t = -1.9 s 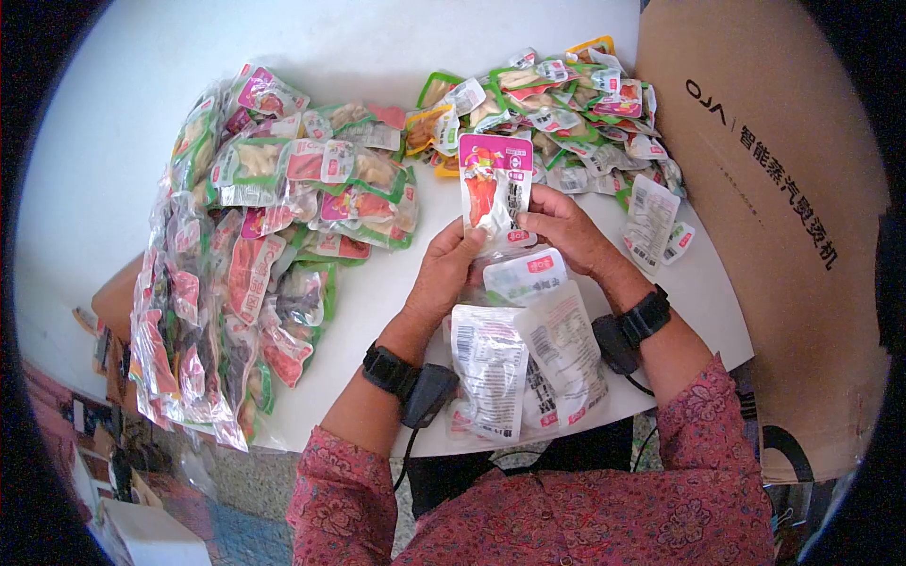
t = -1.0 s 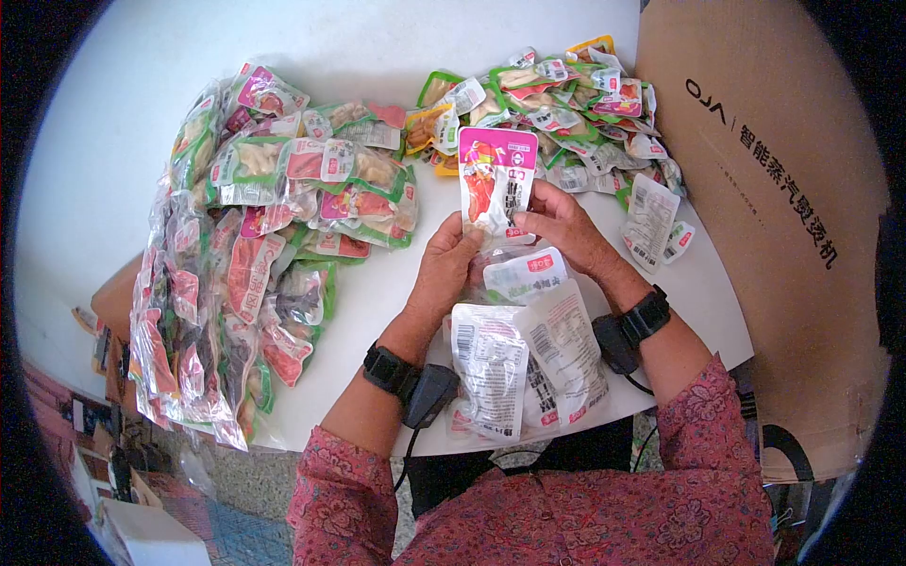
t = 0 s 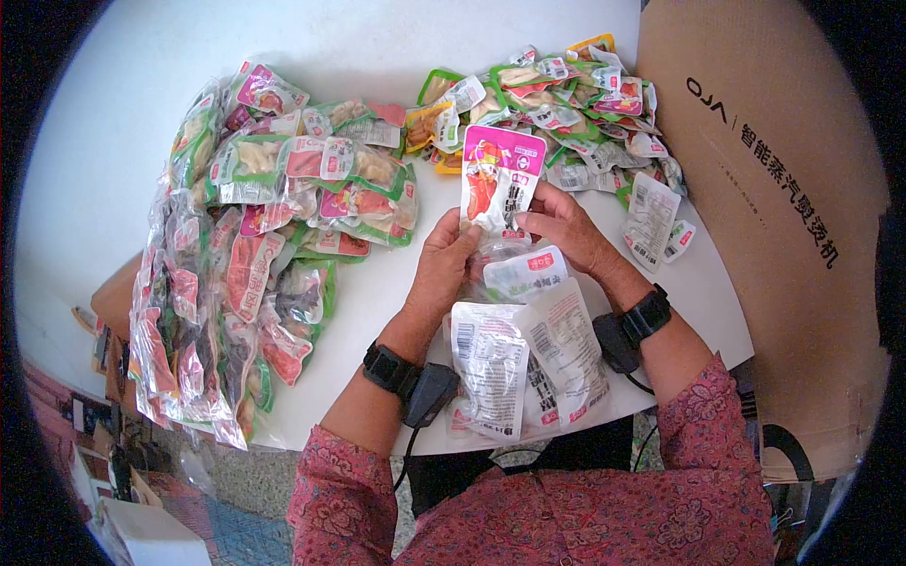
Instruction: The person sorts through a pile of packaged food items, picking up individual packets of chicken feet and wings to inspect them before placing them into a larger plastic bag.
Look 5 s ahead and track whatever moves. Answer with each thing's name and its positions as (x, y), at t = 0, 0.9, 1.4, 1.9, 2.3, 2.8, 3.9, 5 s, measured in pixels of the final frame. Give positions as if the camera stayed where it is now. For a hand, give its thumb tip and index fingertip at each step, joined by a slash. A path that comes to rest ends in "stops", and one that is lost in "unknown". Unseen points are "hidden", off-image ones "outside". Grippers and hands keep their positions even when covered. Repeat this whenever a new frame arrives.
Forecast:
purple and white snack packet: (501, 181) (498, 184) (499, 184) (498, 185) (498, 185) (489, 188) (527, 195) (517, 185)
left hand: (478, 226)/(484, 215) (476, 223)/(487, 217) (476, 222)/(487, 216) (477, 223)/(488, 216) (479, 227)/(489, 216) (470, 222)/(479, 209) (483, 218)/(505, 226) (485, 233)/(487, 205)
right hand: (519, 218)/(509, 201) (519, 220)/(506, 197) (520, 219)/(505, 201) (519, 220)/(505, 199) (518, 220)/(504, 200) (521, 213)/(508, 205) (549, 175)/(542, 169) (551, 179)/(545, 169)

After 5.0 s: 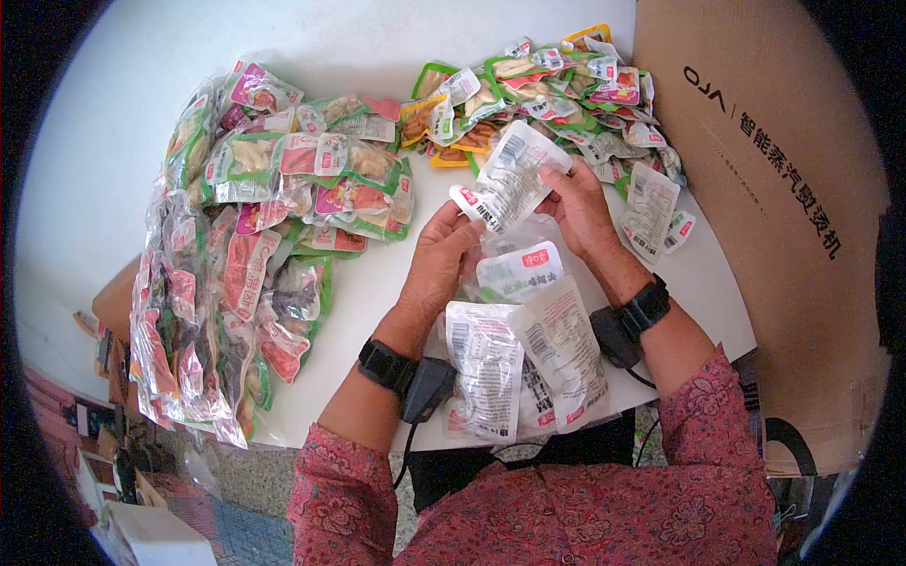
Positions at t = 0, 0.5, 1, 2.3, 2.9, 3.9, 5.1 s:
purple and white snack packet: (512, 177) (535, 155) (513, 240) (520, 340) (519, 346) hidden hidden
clear plastic bag of packets: (521, 341) (530, 344) (550, 352) (534, 352) (526, 350) (514, 342) (511, 340)
green-edged packet of pale wing tips: hidden hidden hidden hidden hidden (510, 179) (476, 192)
left hand: (480, 225)/(483, 197) (504, 225)/(502, 219) (527, 218)/(520, 206) (543, 209)/(535, 197) (520, 202)/(514, 193) (471, 232)/(485, 237) (436, 214)/(452, 205)
right hand: (547, 170)/(541, 160) (577, 147)/(575, 135) (534, 195)/(510, 168) (533, 274)/(508, 272) (514, 262)/(496, 286) (548, 195)/(544, 177) (523, 134)/(511, 138)

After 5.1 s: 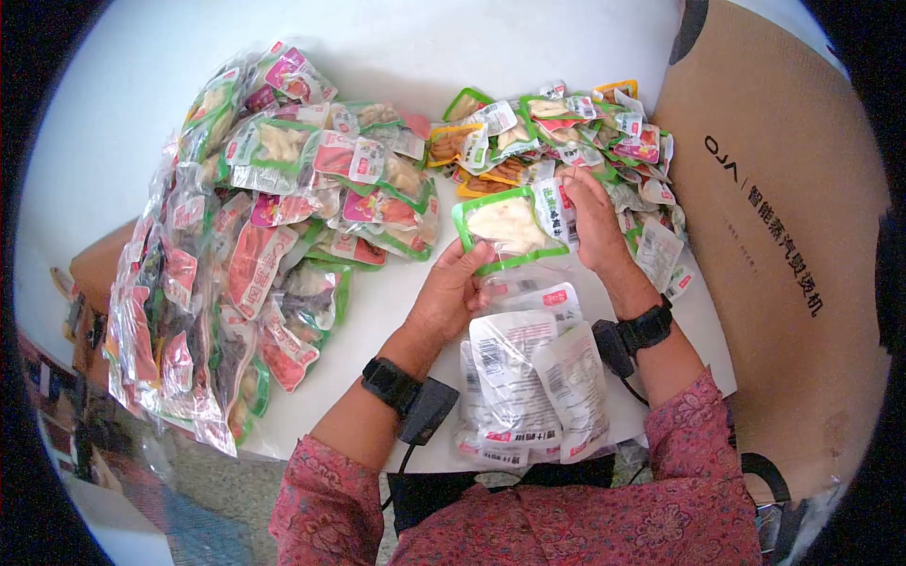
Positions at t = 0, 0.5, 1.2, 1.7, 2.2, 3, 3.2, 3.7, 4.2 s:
green-edged packet of pale wing tips: (515, 226) (502, 213) (500, 211) (507, 211) (505, 210) (502, 212) (503, 213) (496, 216) (515, 214)
left hand: (476, 241)/(488, 235) (486, 241)/(486, 226) (498, 251)/(500, 240) (490, 253)/(497, 240) (490, 257)/(497, 241) (489, 260)/(493, 244) (496, 259)/(501, 246) (495, 255)/(491, 229) (487, 250)/(479, 229)
right hand: (567, 179)/(554, 181) (540, 199)/(522, 191) (530, 214)/(519, 217) (539, 204)/(526, 205) (536, 205)/(529, 211) (534, 205)/(530, 216) (533, 206)/(530, 218) (515, 228)/(518, 200) (535, 218)/(520, 200)

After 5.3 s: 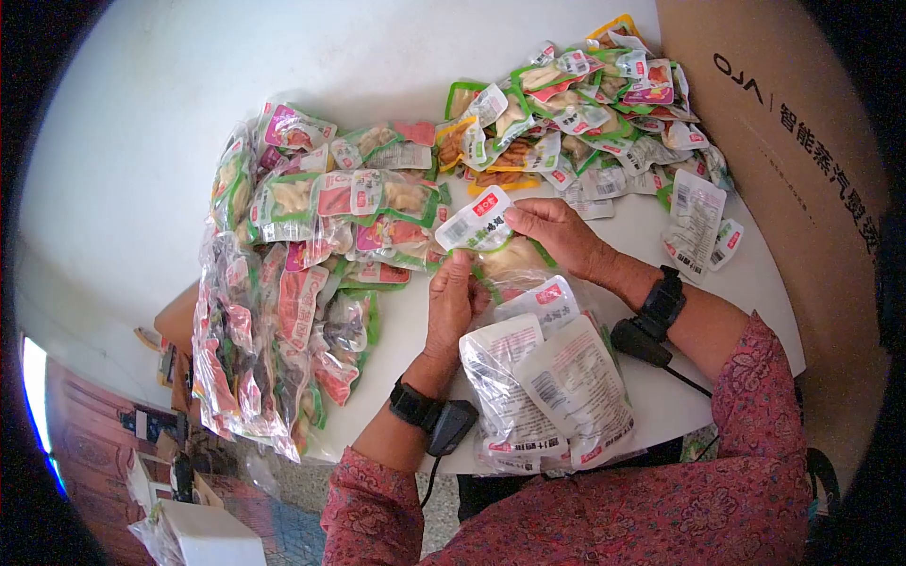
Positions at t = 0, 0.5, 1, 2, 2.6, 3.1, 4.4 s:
clear plastic bag of packets: (542, 376) (542, 376) (542, 376) (581, 381) (591, 388) (594, 387) (557, 371)
green-edged packet of pale wing tips: (495, 243) (496, 243) (497, 244) (504, 162) (537, 293) (552, 311) (555, 299)
left hand: (457, 249)/(482, 261) (453, 251)/(482, 264) (455, 251)/(484, 263) (549, 274)/(547, 266) (544, 261)/(544, 254) (557, 248)/(552, 245) (523, 246)/(533, 255)
right hand: (507, 218)/(499, 227) (508, 217)/(498, 229) (509, 219)/(499, 230) (550, 121)/(541, 127) (578, 261)/(549, 253) (600, 296)/(583, 300) (562, 199)/(559, 193)

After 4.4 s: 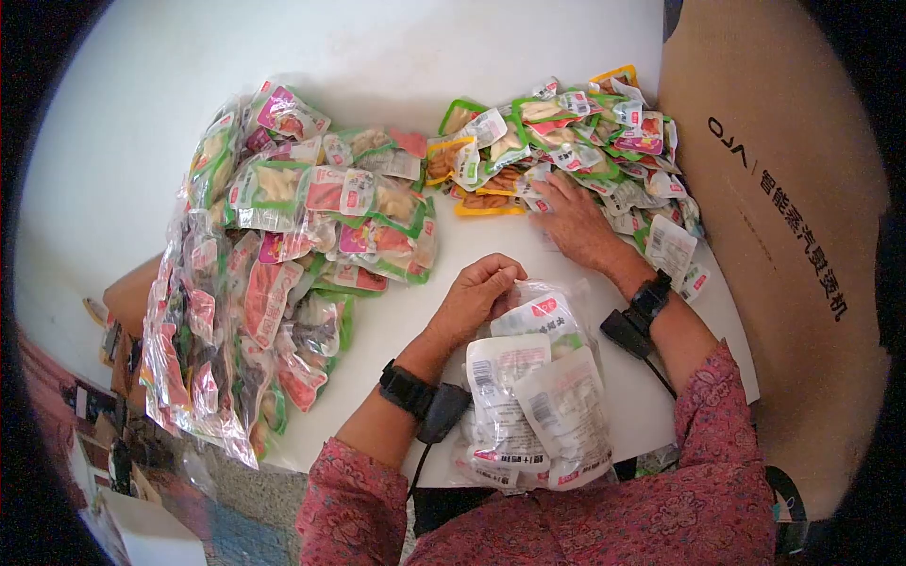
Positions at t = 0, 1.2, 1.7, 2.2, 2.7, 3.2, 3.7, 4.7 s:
yellow-edged packet of brown wing tips: (498, 202) (504, 233) (525, 228) (503, 228) (501, 225) stops
left hand: (514, 269)/(522, 278) (492, 252)/(503, 247) (521, 272)/(530, 262) (512, 264)/(514, 256) (501, 259)/(507, 249) (483, 254)/(496, 256) (481, 252)/(493, 256) (503, 267)/(500, 252)
right hand: (548, 229)/(545, 223) (527, 210)/(519, 227) (542, 191)/(527, 199) (521, 217)/(508, 218) stops

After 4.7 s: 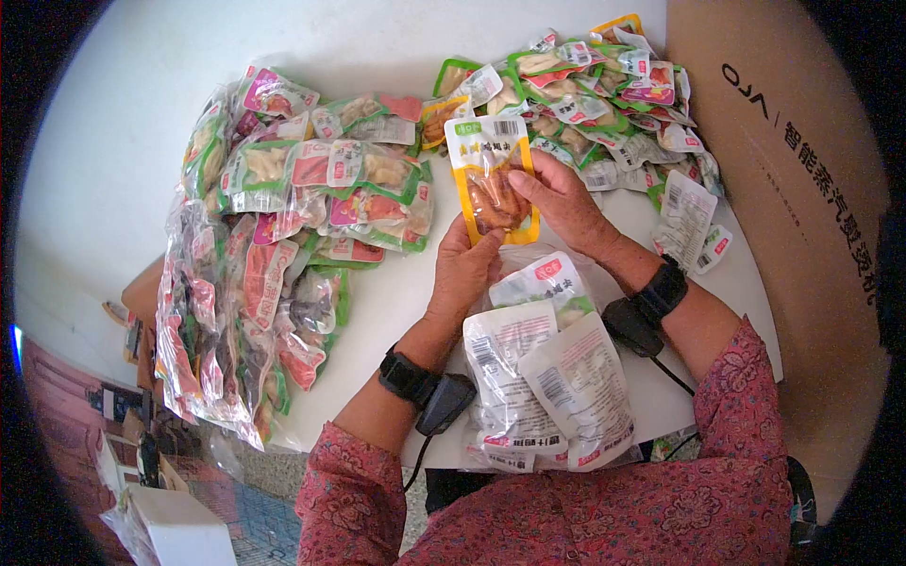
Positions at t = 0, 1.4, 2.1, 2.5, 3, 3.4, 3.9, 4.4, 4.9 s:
clear plastic bag of packets: (546, 364) (546, 364) (546, 364) (546, 364) (546, 364) (546, 364) (541, 364) (520, 359) (522, 358)
yellow-edged packet of brown wing tips: (493, 181) (497, 174) (498, 179) (496, 178) (503, 179) (517, 166) (508, 193) (487, 215) (502, 178)
left hand: (499, 230)/(496, 213) (468, 203)/(490, 209) (495, 220)/(494, 214) (493, 221)/(492, 212) (495, 223)/(494, 213) (493, 216)/(483, 197) (486, 255)/(486, 248) (469, 225)/(473, 216) (478, 225)/(481, 213)
right hand: (515, 176)/(506, 171) (510, 179)/(504, 169) (530, 158)/(517, 169) (534, 156)/(519, 172) (539, 148)/(526, 158) (537, 151)/(532, 141) (525, 177)/(514, 149) (512, 191)/(494, 159) (532, 153)/(516, 126)

